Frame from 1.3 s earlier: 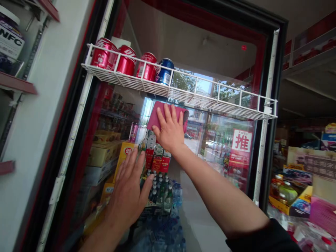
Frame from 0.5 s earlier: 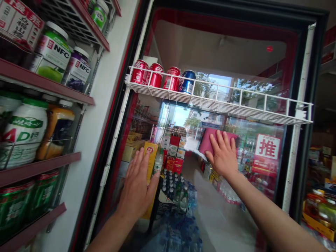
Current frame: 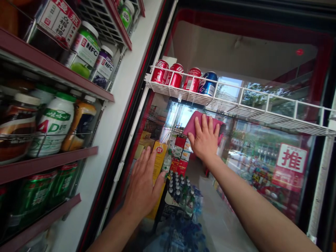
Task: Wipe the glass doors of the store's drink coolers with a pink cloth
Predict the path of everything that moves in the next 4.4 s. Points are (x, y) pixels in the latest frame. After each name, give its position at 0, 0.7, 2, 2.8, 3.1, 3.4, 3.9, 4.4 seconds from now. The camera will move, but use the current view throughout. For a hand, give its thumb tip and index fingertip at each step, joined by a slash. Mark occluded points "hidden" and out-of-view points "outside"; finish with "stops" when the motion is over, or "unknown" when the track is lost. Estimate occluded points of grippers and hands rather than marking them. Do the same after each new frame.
pink cleaning cloth: (204, 130) (161, 112) (143, 154) (202, 163) (165, 147) (151, 165) (223, 192) (183, 175)
left hand: (161, 173)/(156, 151) (144, 178)/(138, 156) (133, 202)/(125, 177) (154, 213)/(147, 188) (147, 218)/(141, 194) (148, 220)/(141, 195) (169, 228)/(162, 199) (154, 227)/(146, 201)
right hand: (189, 133)/(196, 117) (147, 117)/(152, 102) (131, 168)/(130, 151) (187, 174)/(188, 155) (152, 159)/(150, 142) (143, 183)/(137, 165) (208, 207)/(206, 188) (171, 190)/(167, 172)

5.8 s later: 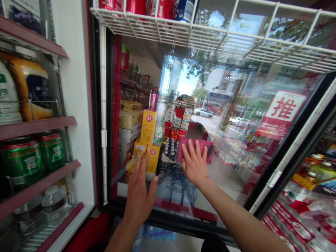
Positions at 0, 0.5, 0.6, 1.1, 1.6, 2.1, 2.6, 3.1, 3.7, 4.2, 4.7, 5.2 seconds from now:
pink cleaning cloth: (195, 151) (181, 146) (197, 149) (231, 154) (169, 130) (235, 141) (249, 146) (191, 125) (259, 129) (210, 117) (197, 104) (255, 106)
left hand: (155, 177)/(146, 158) (169, 165)/(160, 146) (176, 167)/(168, 147) (189, 170)/(183, 149) (182, 164)/(169, 144) (203, 170)/(192, 148) (204, 168)/(195, 146) (193, 163)/(182, 141) (206, 161)/(197, 139) (192, 159)/(183, 138) unknown
right hand: (183, 159)/(181, 144) (171, 157)/(168, 142) (186, 158)/(186, 143) (214, 156)/(223, 143) (166, 143)/(159, 128) (219, 146)/(226, 131) (230, 148)/(242, 134) (184, 133)/(181, 118) (239, 134)/(247, 118) (196, 124)/(198, 107) (193, 114)/(187, 106) (237, 115)/(243, 97)

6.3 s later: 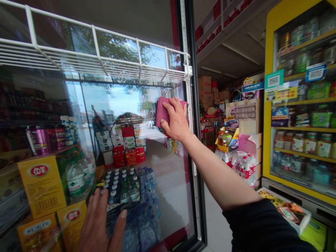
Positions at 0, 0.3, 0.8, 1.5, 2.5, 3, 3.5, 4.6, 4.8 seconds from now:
pink cleaning cloth: (171, 113) (172, 114) (173, 122) (175, 144) (178, 164) (179, 171) (125, 184) (139, 166) (96, 185)
left hand: (122, 214)/(106, 190) (121, 217)/(103, 191) (134, 209)/(119, 184) (142, 212)/(126, 186) (148, 216)/(134, 189) (144, 220)/(129, 193) (109, 247)/(87, 218) outside/(31, 232) outside/(19, 237)
right hand: (161, 120)/(163, 105) (162, 119)/(164, 104) (165, 130)/(167, 114) (168, 154)/(170, 137) (172, 174)/(172, 157) (172, 180)/(173, 164) (109, 203)/(106, 182) (126, 181)/(125, 161) (73, 210)/(64, 186)

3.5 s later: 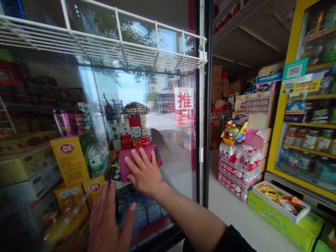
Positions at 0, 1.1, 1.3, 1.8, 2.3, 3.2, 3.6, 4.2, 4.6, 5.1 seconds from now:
pink cleaning cloth: (140, 162) (152, 149) (116, 161) (122, 157) (116, 143) (142, 130) (136, 118) (17, 144) (136, 125) (96, 110)
left hand: (131, 206)/(114, 183) (96, 206)/(74, 188) (91, 208)/(67, 190) (76, 212)/(44, 196) unknown
right hand: (127, 176)/(124, 159) (140, 160)/(140, 143) (100, 179)/(92, 159) (111, 172)/(102, 154) (103, 155)/(103, 134) (132, 141)/(129, 122) (124, 126)/(130, 106) outside (127, 137)/(122, 118) (84, 123)/(81, 96)

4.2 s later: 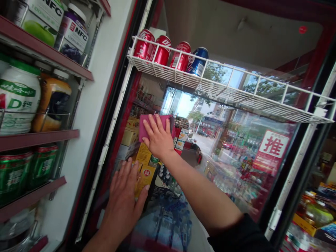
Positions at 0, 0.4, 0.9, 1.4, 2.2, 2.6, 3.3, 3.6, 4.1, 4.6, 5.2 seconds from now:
pink cleaning cloth: (156, 128) (220, 146) (201, 126) (149, 111) (150, 171) (137, 168) (167, 196) (174, 199) (117, 195) (180, 212) (138, 209)
left hand: (144, 186)/(138, 163) (144, 187)/(137, 163) (132, 189)/(123, 166) (116, 197)/(106, 174) (114, 218)/(103, 193) (108, 236)/(97, 211) (131, 247)/(124, 218) outside/(120, 227) outside/(105, 233) outside/(134, 236) outside
right hand: (143, 138)/(143, 120) (205, 152)/(210, 136) (188, 130)/(196, 114) (135, 119)/(138, 101) (142, 186)/(136, 171) (128, 185)/(120, 170) (161, 215)/(152, 201) (168, 216)/(158, 204) (110, 211)/(98, 200) (177, 229)/(165, 218) (134, 225)/(120, 216)

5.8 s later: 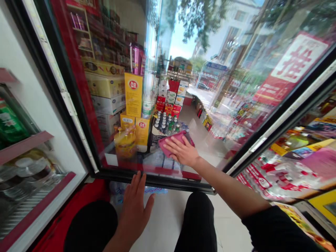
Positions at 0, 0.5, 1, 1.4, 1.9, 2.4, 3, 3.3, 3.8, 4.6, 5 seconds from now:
pink cleaning cloth: (176, 144) (189, 137) (194, 120) (216, 139) (207, 93) (214, 128) (262, 65) (265, 95) (242, 122) (227, 138) (225, 147)
left hand: (151, 193)/(145, 175) (148, 193)/(143, 174) (157, 186)/(155, 167) (187, 161)/(185, 140) (205, 140)/(200, 111) (200, 140)/(196, 114) (208, 137)/(209, 111) (211, 143)/(210, 118) (212, 148)/(210, 124) (211, 150)/(210, 127) (209, 151)/(208, 128)
right hand: (171, 155)/(164, 145) (174, 140)/(183, 128) (180, 127)/(185, 110) (203, 138)/(214, 129) (193, 101)/(200, 78) (199, 129)/(211, 116) (241, 69)/(262, 42) (246, 93)/(272, 77) (228, 120)/(247, 111) (215, 137)/(231, 130) (215, 147)/(231, 141)

